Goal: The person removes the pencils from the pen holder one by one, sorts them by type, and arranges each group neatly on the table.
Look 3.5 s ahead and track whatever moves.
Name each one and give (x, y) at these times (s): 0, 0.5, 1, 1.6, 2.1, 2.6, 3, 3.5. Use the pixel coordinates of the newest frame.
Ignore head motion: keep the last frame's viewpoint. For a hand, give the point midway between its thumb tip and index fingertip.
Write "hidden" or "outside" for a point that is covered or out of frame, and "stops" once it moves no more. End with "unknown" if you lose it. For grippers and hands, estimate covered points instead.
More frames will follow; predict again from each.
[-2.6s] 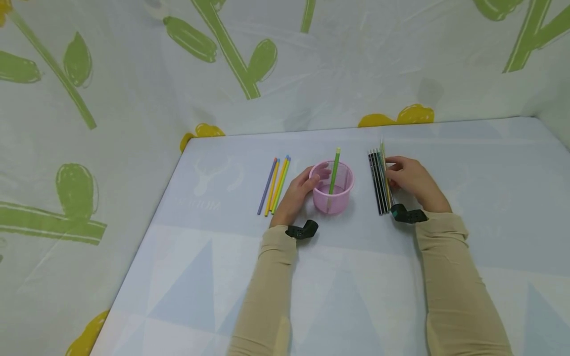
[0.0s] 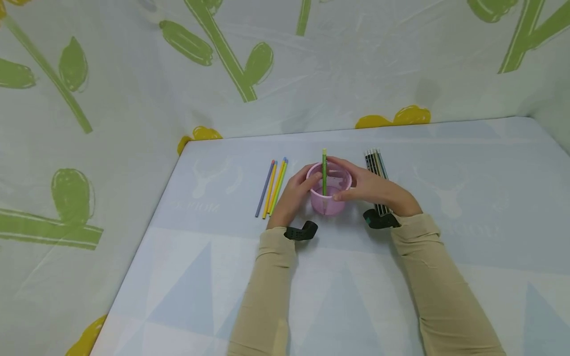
bright green pencil: (324, 177) (321, 176) (319, 178) (305, 168) (274, 157) (265, 160) (270, 166) (273, 181)
left hand: (319, 169) (320, 166) (318, 165) (298, 154) (264, 137) (260, 150) (270, 163) (273, 175)

